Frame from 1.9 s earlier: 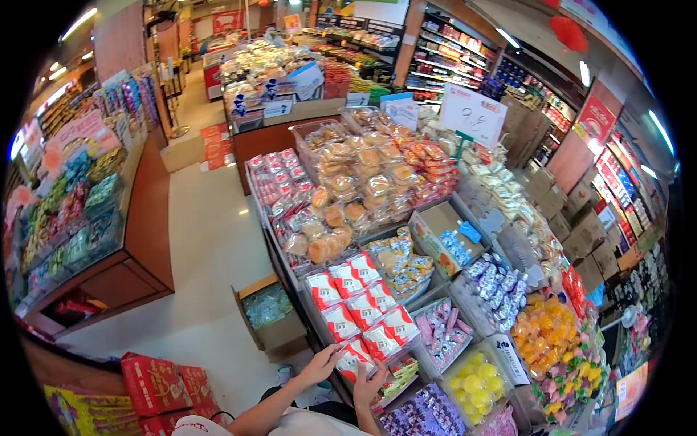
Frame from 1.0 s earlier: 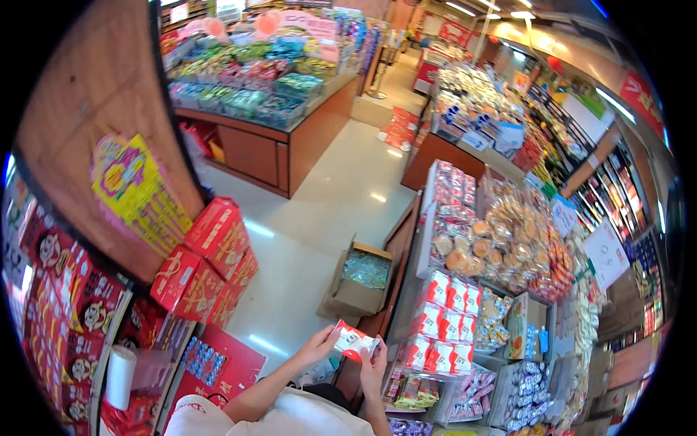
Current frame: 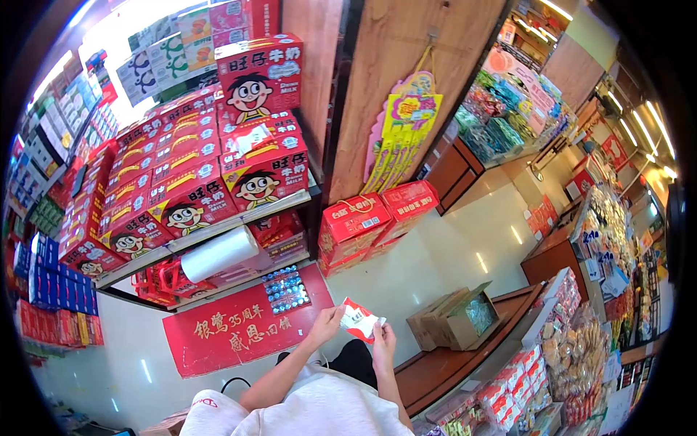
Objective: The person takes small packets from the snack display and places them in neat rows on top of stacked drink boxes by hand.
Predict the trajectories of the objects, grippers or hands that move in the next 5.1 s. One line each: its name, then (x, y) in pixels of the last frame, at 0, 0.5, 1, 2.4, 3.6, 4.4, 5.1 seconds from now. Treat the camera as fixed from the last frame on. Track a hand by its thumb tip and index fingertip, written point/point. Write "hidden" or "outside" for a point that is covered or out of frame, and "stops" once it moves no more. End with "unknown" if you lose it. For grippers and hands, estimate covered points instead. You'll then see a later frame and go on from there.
red and white snack packet: (358, 320) (314, 242) (260, 144) (245, 141) stops
left hand: (343, 307)/(347, 315) (293, 233)/(296, 235) (256, 147)/(246, 133) (251, 143)/(234, 135) (251, 142)/(245, 149) (248, 142)/(245, 157) (258, 155)/(261, 170)
right hand: (378, 323)/(372, 322) (329, 236)/(327, 241) (269, 150)/(268, 133) (259, 138)/(255, 132) (259, 138)/(264, 142) (260, 136)/(267, 146) (287, 167)/(294, 168)

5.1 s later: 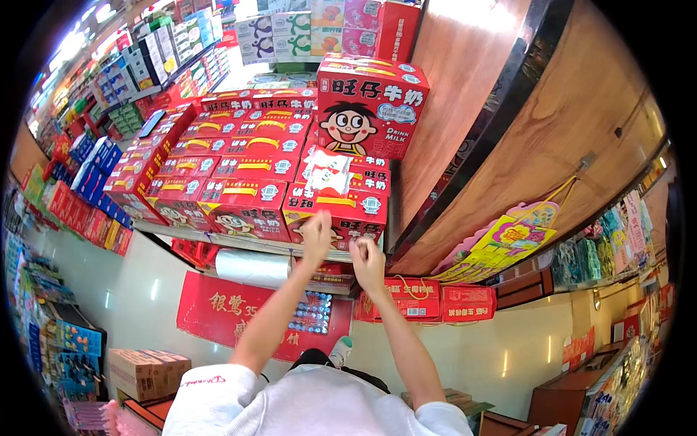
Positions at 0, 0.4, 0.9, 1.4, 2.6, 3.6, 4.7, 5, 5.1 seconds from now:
left hand: (326, 213)/(324, 227) (373, 346)/(375, 342) (365, 418)/(370, 413) (368, 422)/(376, 421) outside outside outside outside outside
right hand: (352, 244)/(359, 247) (370, 355)/(375, 347) (354, 417)/(359, 410) (359, 425)/(365, 417) outside outside outside outside outside

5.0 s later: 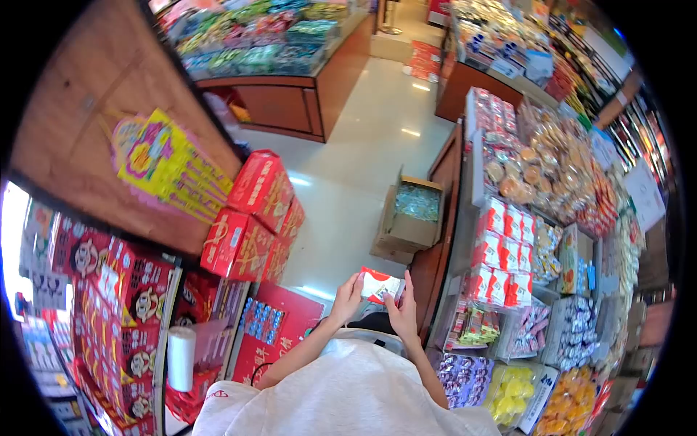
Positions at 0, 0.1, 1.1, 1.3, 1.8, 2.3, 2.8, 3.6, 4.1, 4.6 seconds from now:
red and white snack packet: (380, 287) (365, 291) (202, 311) (159, 301) (103, 262) (106, 253) (106, 257) (106, 260) stops
left hand: (361, 279)/(365, 280) (343, 283)/(349, 282) (190, 313)/(194, 308) (154, 307)/(151, 302) (109, 271)/(99, 269) (116, 271)/(103, 268) (115, 276)/(104, 273) (113, 275)/(99, 290) (113, 290)/(103, 296) (109, 293)/(103, 289)
right hand: (387, 294)/(403, 273) (372, 295)/(383, 281) (211, 310)/(215, 311) (169, 303)/(169, 298) (108, 271)/(105, 248) (113, 257)/(107, 242) (115, 264)/(107, 249) (115, 269)/(109, 252) (114, 283)/(109, 272) (116, 285)/(105, 275)

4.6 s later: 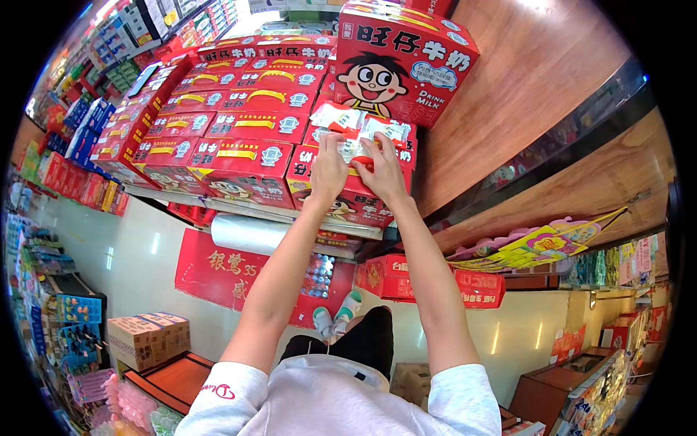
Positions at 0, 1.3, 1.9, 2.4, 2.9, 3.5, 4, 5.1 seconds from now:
red and white snack packet: (353, 148) (388, 131) (389, 131) (394, 129) (389, 126) (390, 126) (391, 124) (389, 133)
left hand: (337, 153)/(340, 138) (367, 161)/(365, 145) (368, 160)/(365, 143) (366, 153)/(358, 136) (366, 146)/(339, 129) (373, 152)/(340, 125) (373, 151)/(341, 122) (369, 282)/(368, 266)
right hand: (354, 165)/(364, 139) (388, 149)/(396, 141) (400, 145)/(403, 138) (410, 143)/(413, 136) (397, 139)/(403, 129) (394, 140)/(406, 129) (395, 139)/(413, 129) (353, 282)/(365, 265)

